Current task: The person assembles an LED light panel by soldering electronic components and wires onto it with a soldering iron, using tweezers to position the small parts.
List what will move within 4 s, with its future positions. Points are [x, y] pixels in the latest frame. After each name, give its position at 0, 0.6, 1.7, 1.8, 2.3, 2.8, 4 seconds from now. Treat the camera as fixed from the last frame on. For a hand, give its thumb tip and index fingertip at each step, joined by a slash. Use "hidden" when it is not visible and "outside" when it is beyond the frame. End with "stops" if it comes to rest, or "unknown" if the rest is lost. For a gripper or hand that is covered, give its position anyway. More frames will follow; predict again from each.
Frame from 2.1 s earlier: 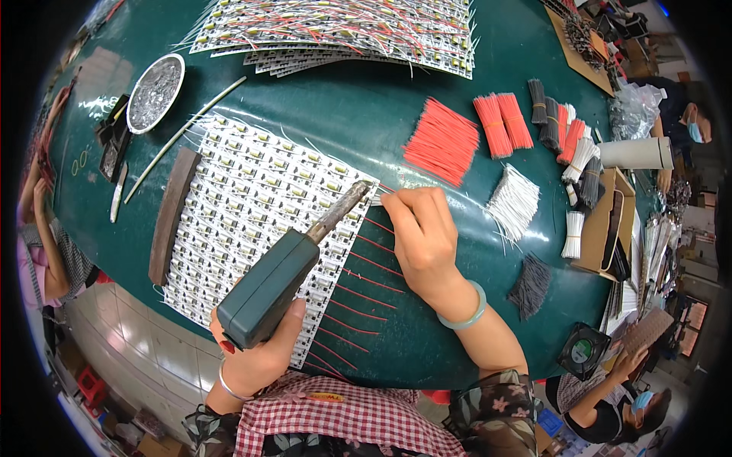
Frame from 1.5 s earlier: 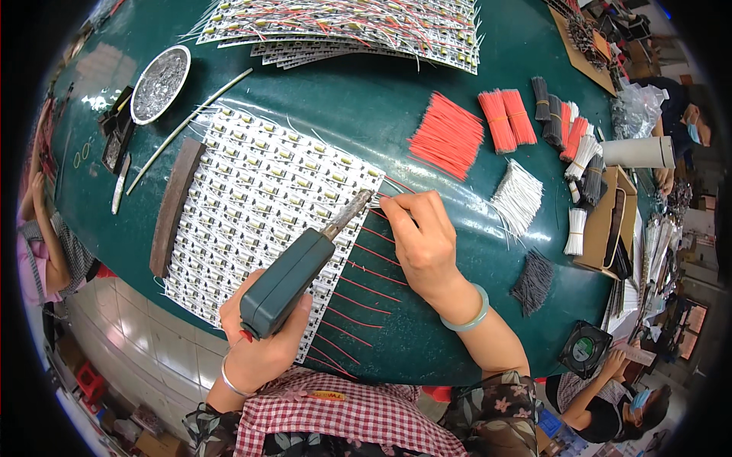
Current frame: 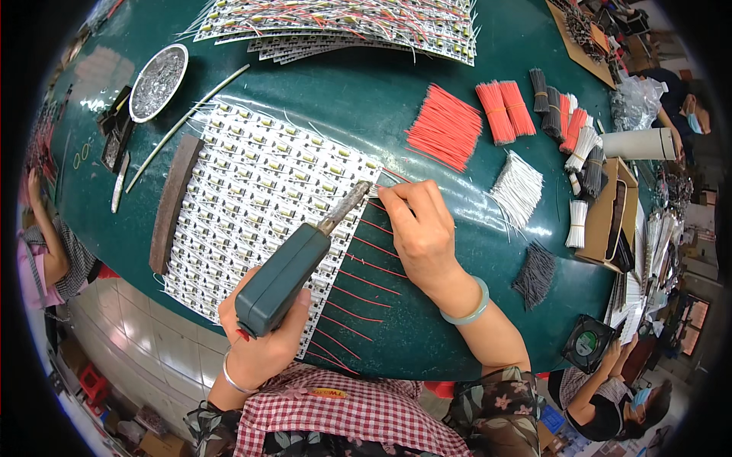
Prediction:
dark green soldering gun: [294, 271] [279, 287] [287, 291] [286, 293] [281, 296] [289, 304] [289, 302]
small bunch of white wires: [375, 191] [372, 203] [369, 202] [370, 203] [364, 219] stops
left hand: [303, 293]/[295, 278] [293, 311]/[283, 289] [296, 312]/[290, 300] [295, 314]/[288, 298] [290, 321]/[282, 299] [292, 323]/[283, 311] [293, 322]/[288, 310]
right hand: [391, 212]/[385, 190] [389, 220]/[385, 198] [385, 228]/[377, 205] [387, 229]/[379, 205] [382, 237]/[376, 217] [378, 242]/[372, 223] [377, 243]/[372, 222]

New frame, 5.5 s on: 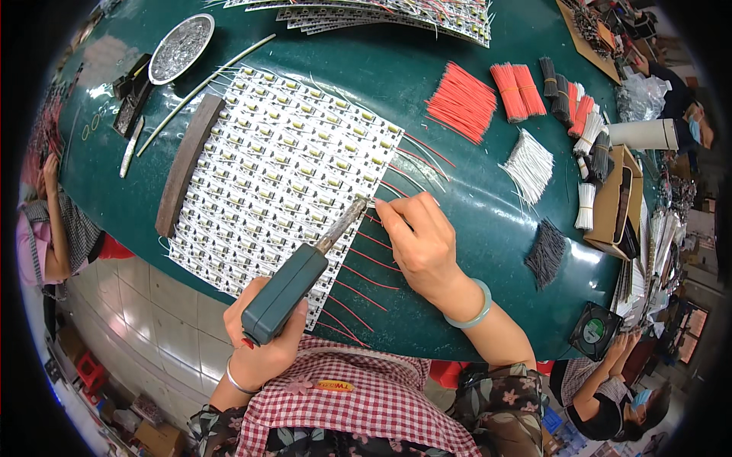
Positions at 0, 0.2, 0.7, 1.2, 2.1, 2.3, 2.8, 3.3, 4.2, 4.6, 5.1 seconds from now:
dark green soldering gun: [295, 286] [288, 288] [284, 293] [287, 301] [283, 304] [282, 306] [285, 314] [285, 313] [281, 326] [283, 326] [277, 330]
small bunch of white wires: [372, 202] [372, 202] [370, 214] [366, 218] [365, 217] [363, 224] [359, 233] [359, 232] [353, 246] stops
left hand: [298, 306]/[291, 295] [294, 309]/[289, 296] [291, 315]/[286, 296] [291, 321]/[283, 304] [290, 323]/[284, 309] [290, 325]/[283, 309] [290, 332]/[280, 316] [290, 331]/[281, 320] [286, 340]/[278, 327] stops
right hand: [388, 225]/[382, 204] [387, 225]/[383, 204] [387, 235]/[381, 212] [382, 242]/[376, 220] [381, 240]/[375, 219] [381, 244]/[374, 223] [375, 254]/[368, 237] [375, 253]/[368, 236] [371, 266]/[362, 252] stops

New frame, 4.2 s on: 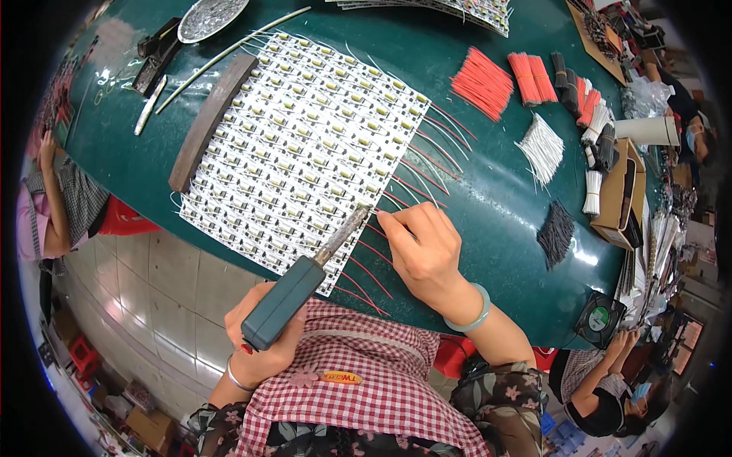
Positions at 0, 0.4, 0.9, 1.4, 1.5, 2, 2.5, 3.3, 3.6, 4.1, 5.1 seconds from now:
dark green soldering gun: [294, 292] [297, 292] [289, 297] [288, 303] [290, 305] [288, 307] [281, 307] [268, 303] [265, 301] [259, 299] [257, 291]
small bunch of white wires: [375, 211] [374, 212] [375, 211] [369, 225] [369, 226] [366, 226] [376, 228] hidden hidden hidden hidden
left hand: [298, 308]/[291, 293] [300, 307]/[290, 295] [297, 314]/[286, 295] [294, 317]/[287, 302] [295, 318]/[286, 303] [294, 322]/[284, 308] [291, 322]/[282, 307] [284, 320]/[275, 304] [284, 320]/[273, 302] [277, 314]/[266, 300] [274, 312]/[266, 298]
right hand: [391, 232]/[384, 216] [393, 231]/[383, 215] [393, 228]/[383, 215] [386, 247]/[380, 231] [385, 247]/[380, 231] [382, 247]/[378, 231] [397, 234]/[395, 222] [531, 155]/[535, 152] [495, 121]/[500, 112] [472, 97]/[476, 90] [531, 155]/[531, 151]

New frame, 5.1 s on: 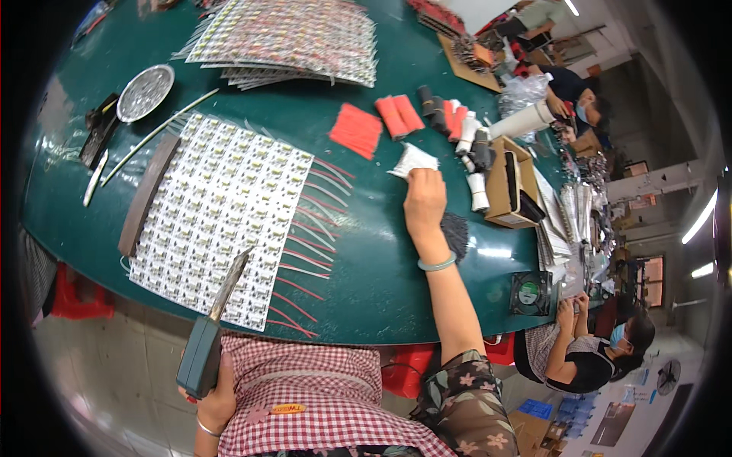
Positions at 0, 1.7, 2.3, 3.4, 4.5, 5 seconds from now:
dark green soldering gun: [205, 343] [220, 353] [239, 357] [241, 360] [237, 362] [236, 368]
small bunch of white wires: [408, 174] [282, 286] [280, 282] [279, 280] [279, 279] [279, 290]
left hand: [224, 360]/[214, 348] [238, 370]/[229, 357] [246, 371]/[235, 358] [248, 372]/[237, 363] [246, 376]/[236, 364] [245, 381]/[233, 367]
right hand: [413, 179]/[412, 175] [303, 291]/[291, 276] [296, 297]/[287, 279] [295, 294]/[286, 278] [295, 295]/[286, 278] [296, 304]/[286, 289]

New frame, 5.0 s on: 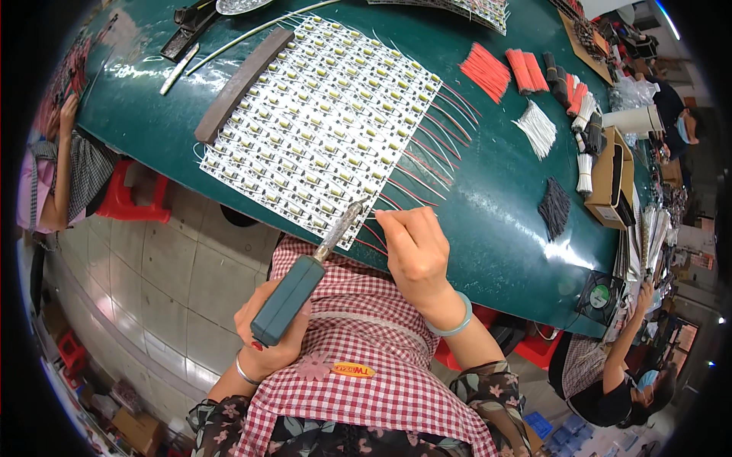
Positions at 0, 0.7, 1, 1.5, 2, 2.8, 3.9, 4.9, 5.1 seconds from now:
dark green soldering gun: [297, 289] [305, 290] [300, 294] [291, 301] [293, 304] [288, 309] [273, 308] [284, 315] [284, 314]
small bunch of white wires: [374, 211] [369, 213] [368, 213] [364, 228] [361, 229] [360, 229] [361, 233] [356, 241] [354, 242]
left hand: [303, 306]/[294, 287] [306, 308]/[299, 295] [306, 309]/[298, 295] [301, 314]/[292, 299] [299, 318]/[291, 304] [295, 320]/[288, 309] [288, 327]/[280, 309] [291, 328]/[284, 317] [292, 329]/[284, 317]
right hand: [388, 232]/[383, 211] [381, 232]/[378, 213] [380, 232]/[378, 213] [381, 239]/[376, 223] [375, 243]/[372, 225] [375, 246]/[370, 225] [374, 243]/[371, 226] [364, 248]/[364, 241] [365, 248]/[365, 242]

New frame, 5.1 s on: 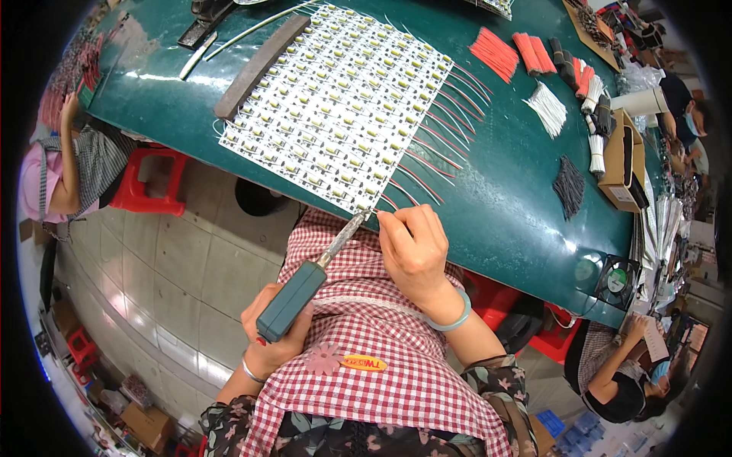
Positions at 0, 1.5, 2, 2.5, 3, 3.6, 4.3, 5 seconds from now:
dark green soldering gun: [300, 291] [296, 268] [298, 239] [299, 220] [312, 220] [316, 214] [305, 195] [327, 118]
small bunch of white wires: [374, 213] [390, 227] [390, 227] [390, 227] [390, 227] [390, 227] hidden hidden
small bunch of black wires: hidden hidden [565, 202] [561, 198] [559, 196] [566, 194] [524, 156] [518, 151]
left hand: [308, 307]/[299, 294] [318, 286]/[314, 269] [320, 266]/[319, 249] [315, 239]/[309, 215] [316, 233]/[308, 214] [323, 229]/[313, 209] [322, 232]/[320, 226] [352, 158]/[351, 139]
right hand: [384, 223]/[384, 215] [420, 217]/[427, 212] [559, 209]/[569, 199] [563, 202]/[567, 199] [561, 201]/[565, 198] [565, 209]/[571, 194] [520, 183]/[523, 179] [516, 181]/[521, 179]

